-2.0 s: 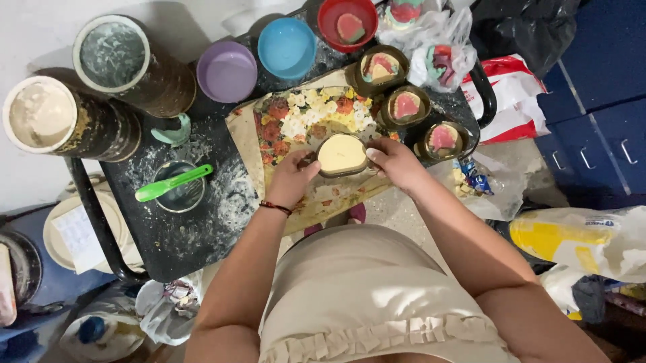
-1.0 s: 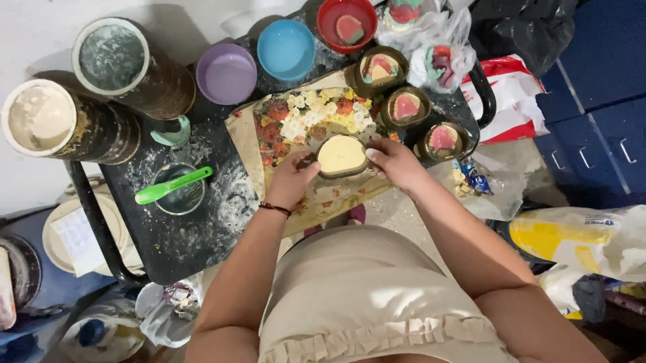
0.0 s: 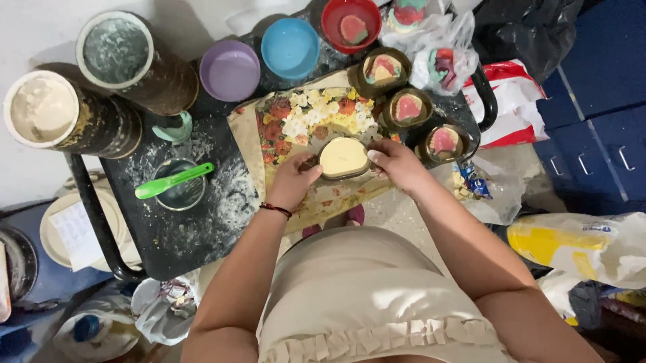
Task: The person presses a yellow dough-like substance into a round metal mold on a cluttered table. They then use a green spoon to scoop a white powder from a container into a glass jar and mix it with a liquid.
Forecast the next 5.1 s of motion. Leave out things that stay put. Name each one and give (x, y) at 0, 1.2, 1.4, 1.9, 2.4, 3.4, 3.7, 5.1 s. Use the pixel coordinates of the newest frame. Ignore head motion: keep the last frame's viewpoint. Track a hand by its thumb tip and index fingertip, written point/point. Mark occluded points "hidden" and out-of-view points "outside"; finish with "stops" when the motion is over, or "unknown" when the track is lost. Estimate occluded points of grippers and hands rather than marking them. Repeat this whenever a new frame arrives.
metal mold filled with yellow paste: (343, 158) (303, 189) (303, 189) (303, 189) (303, 189) (303, 189) (303, 189) (347, 159)
left hand: (324, 164)/(310, 157) (185, 209)/(156, 192) (202, 213)/(144, 171) (212, 195)/(169, 153) (210, 188)/(170, 154) (214, 193)/(161, 154) (214, 188)/(160, 154) (325, 168)/(315, 163)
right hand: (372, 154)/(370, 147) (286, 151)/(298, 175) (221, 186)/(222, 192) (261, 182)/(241, 191) (355, 183)/(330, 194) (219, 201)/(198, 194) (228, 201)/(208, 194) (374, 154)/(371, 146)

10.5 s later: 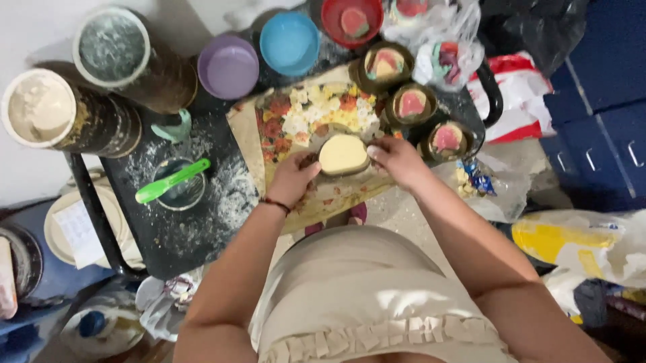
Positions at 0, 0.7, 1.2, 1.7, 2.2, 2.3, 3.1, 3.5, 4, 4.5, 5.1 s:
left hand: (323, 164)/(314, 160) (318, 164)/(310, 161) (321, 165)/(313, 161) (320, 165)/(314, 164) (319, 164)/(306, 154) (314, 168)/(302, 160) (221, 205)/(166, 152) (213, 190)/(163, 145) (209, 187)/(165, 148) (212, 188)/(163, 147) (211, 186)/(157, 151)
right hand: (372, 148)/(369, 143) (372, 148)/(370, 143) (370, 147)/(369, 141) (374, 148)/(371, 143) (370, 148)/(372, 143) (366, 146)/(371, 144) (214, 201)/(197, 194) (255, 185)/(240, 197) (348, 179)/(324, 189) (381, 131)/(357, 115) (217, 196)/(194, 186)

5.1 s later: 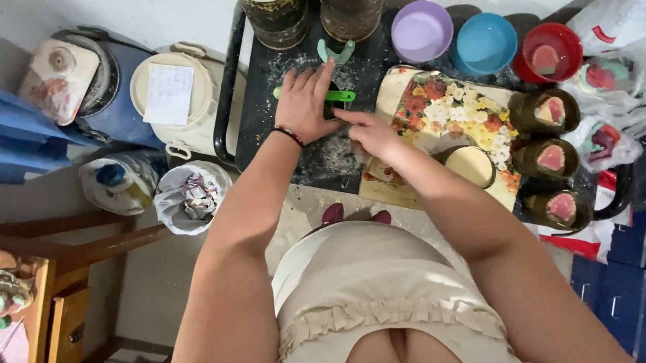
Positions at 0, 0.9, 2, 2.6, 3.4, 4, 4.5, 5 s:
metal mold filled with yellow paste: (468, 168) (468, 168) (476, 168) (484, 166) (485, 165) (482, 167) stops
left hand: (341, 120)/(332, 61) (399, 140)/(401, 93) (447, 159)/(435, 153) (457, 159)/(444, 154) (454, 160)/(441, 155) (451, 160)/(438, 153) stops
right hand: (351, 130)/(333, 110) (514, 172)/(512, 160) (492, 181)/(489, 175) (498, 179)/(494, 175) stops

